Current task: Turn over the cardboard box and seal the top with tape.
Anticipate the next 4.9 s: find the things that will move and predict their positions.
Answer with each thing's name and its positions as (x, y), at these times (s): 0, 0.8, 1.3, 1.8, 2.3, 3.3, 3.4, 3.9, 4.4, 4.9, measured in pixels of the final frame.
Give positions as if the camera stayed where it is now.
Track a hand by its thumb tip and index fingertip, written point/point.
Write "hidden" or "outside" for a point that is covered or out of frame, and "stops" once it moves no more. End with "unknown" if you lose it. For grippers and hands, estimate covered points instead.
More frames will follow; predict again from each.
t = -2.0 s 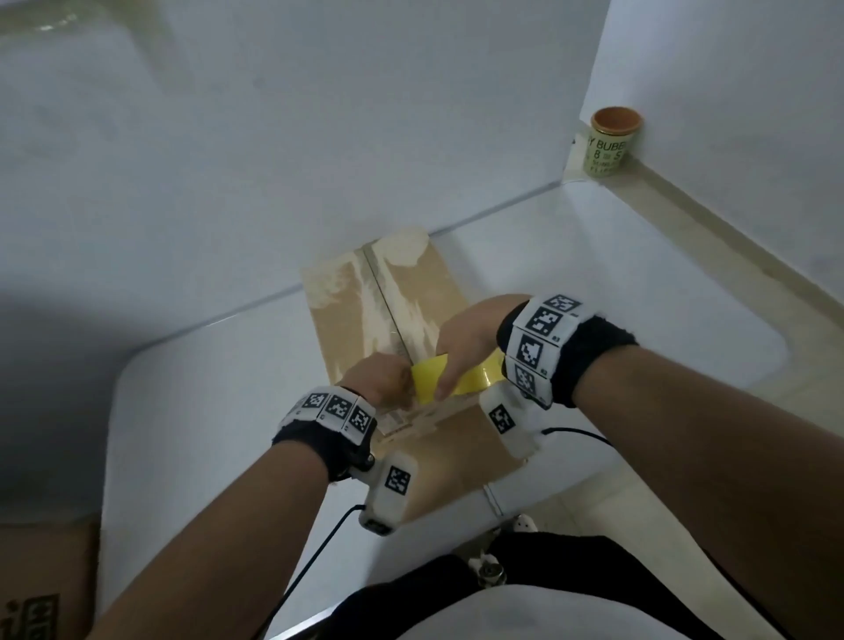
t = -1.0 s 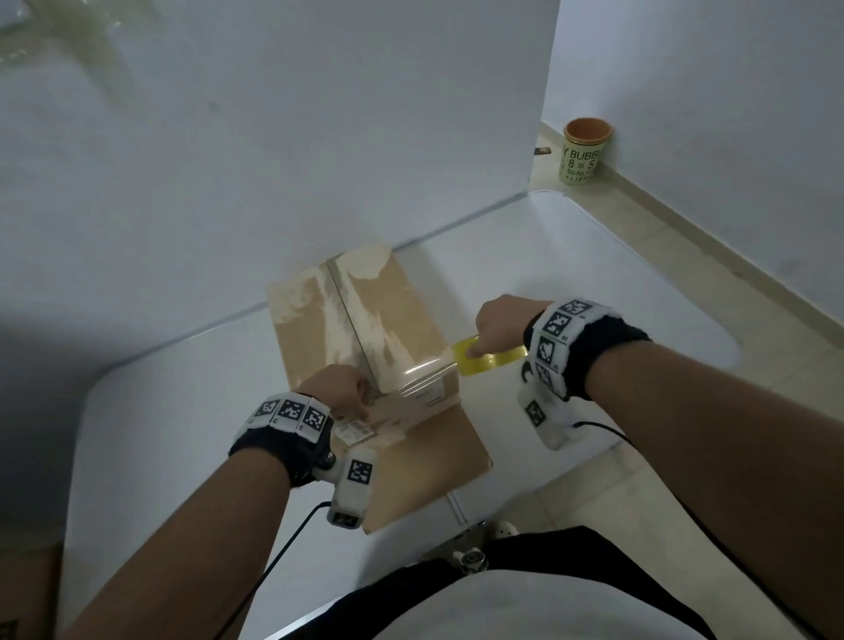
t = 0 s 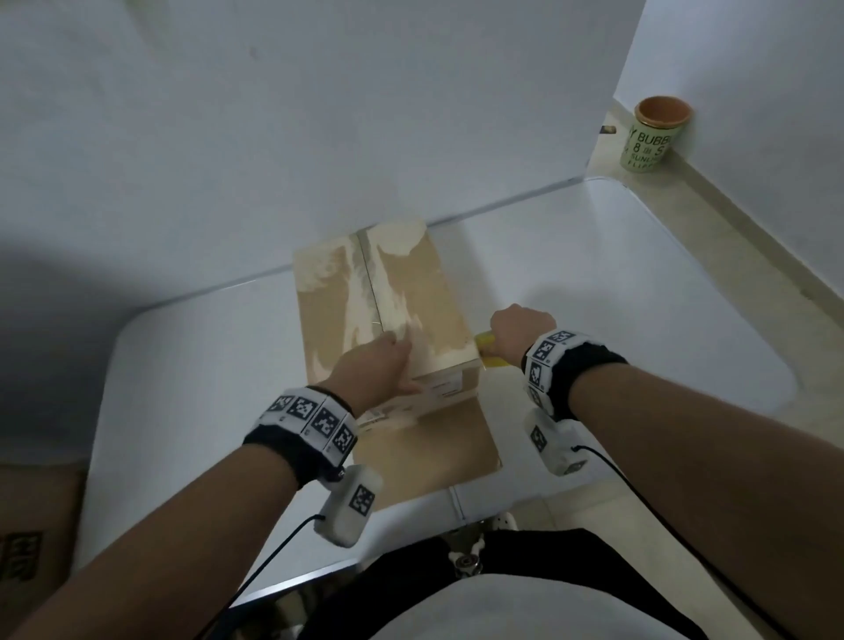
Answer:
yellow tape roll: (493, 350) (520, 353) (529, 340) (529, 330) (545, 309) (546, 312) (546, 314) stops
black-handled scissors: hidden (555, 377) (555, 377) (555, 377) (561, 353) (559, 400) (559, 400) (560, 383) (529, 405) (530, 395)
left hand: (422, 388)/(400, 364) (489, 358)/(474, 345) (488, 360)/(472, 344) (518, 329)/(506, 307) (515, 330)/(513, 330) (513, 332)/(518, 328) stops
right hand: (487, 343)/(511, 347) (506, 345)/(523, 343) (515, 340)/(534, 337) (528, 329)/(522, 325) (588, 346)/(589, 334) (589, 379)/(583, 368) (580, 380)/(586, 374) (563, 396)/(575, 390) (516, 415)/(518, 417) (517, 415)/(520, 412)

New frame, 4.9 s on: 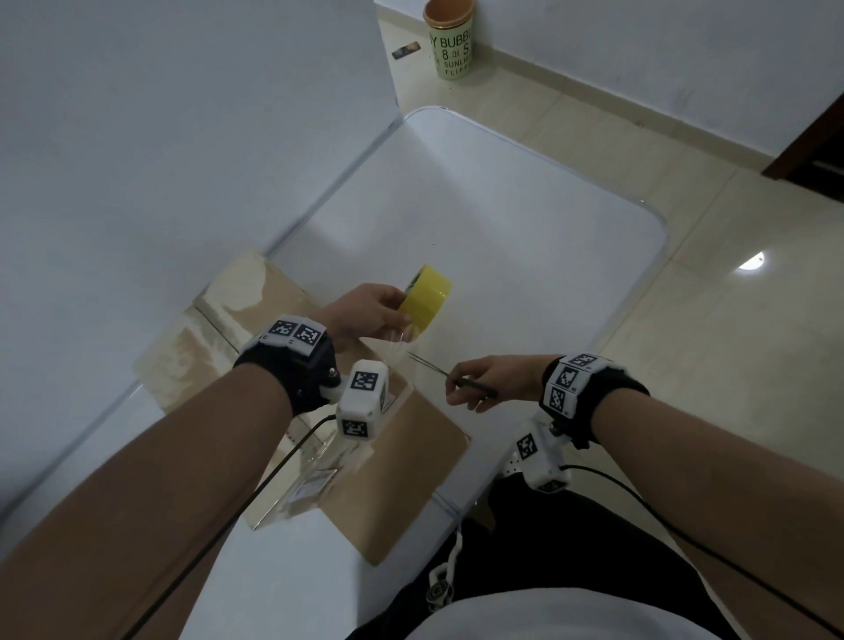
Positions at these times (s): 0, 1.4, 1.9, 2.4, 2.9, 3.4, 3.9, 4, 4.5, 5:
yellow tape roll: (423, 300) (383, 284) (394, 273) (421, 242) (482, 250) (487, 260) (495, 269) stops
black-handled scissors: (451, 376) (425, 319) stops
left hand: (408, 323)/(413, 312) (370, 297)/(377, 286) (358, 257)/(365, 243) (401, 237)/(418, 226) (346, 254)/(361, 250) (330, 309)/(347, 300) (386, 394)/(366, 387) (376, 393)/(363, 391) (366, 398)/(363, 395) (369, 396)/(367, 392)
right hand: (449, 401)/(451, 396) (416, 248)/(418, 243) (378, 276)/(366, 234) (409, 235)/(409, 225) (455, 268)/(445, 235) (453, 276)/(451, 233) (404, 319)/(400, 347) (396, 330)/(394, 360) (389, 351)/(393, 362) (381, 334)/(378, 338)

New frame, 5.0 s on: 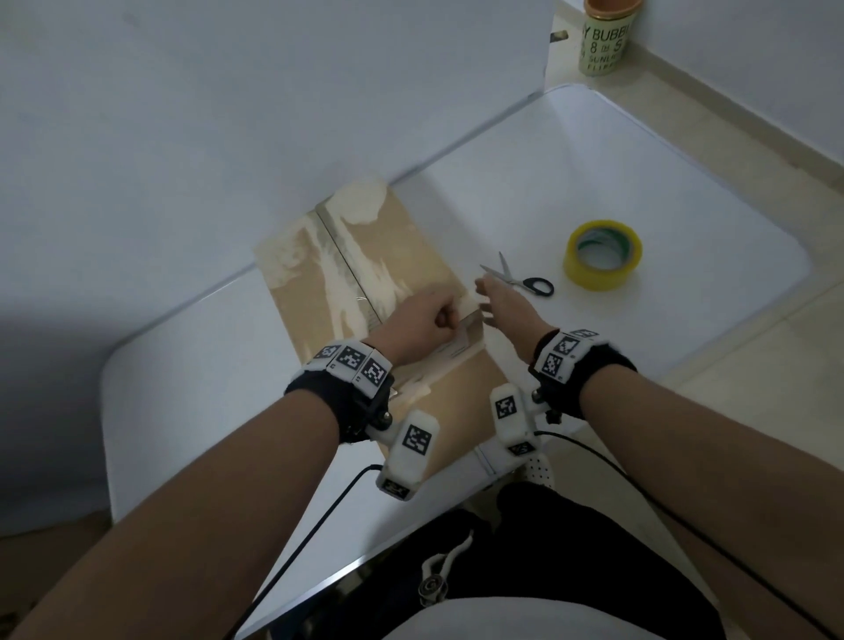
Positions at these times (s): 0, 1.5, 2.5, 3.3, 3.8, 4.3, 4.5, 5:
brown cardboard box: (373, 301) (374, 304) (359, 279) (355, 269) (331, 278) (300, 249) (307, 251) (337, 284)
left hand: (452, 329)/(453, 325) (390, 360)/(366, 312) (312, 271)/(275, 242) (360, 311)/(382, 241) (190, 320)/(185, 315) (199, 295)/(180, 293) (227, 320)/(189, 308) (173, 310)/(229, 333)
right hand: (476, 279)/(468, 286) (446, 279)/(446, 257) (449, 285)/(441, 285) (470, 268)/(481, 251) (392, 178)/(406, 166) (376, 174)/(388, 187) (371, 183)/(397, 214) (400, 168)/(400, 243)

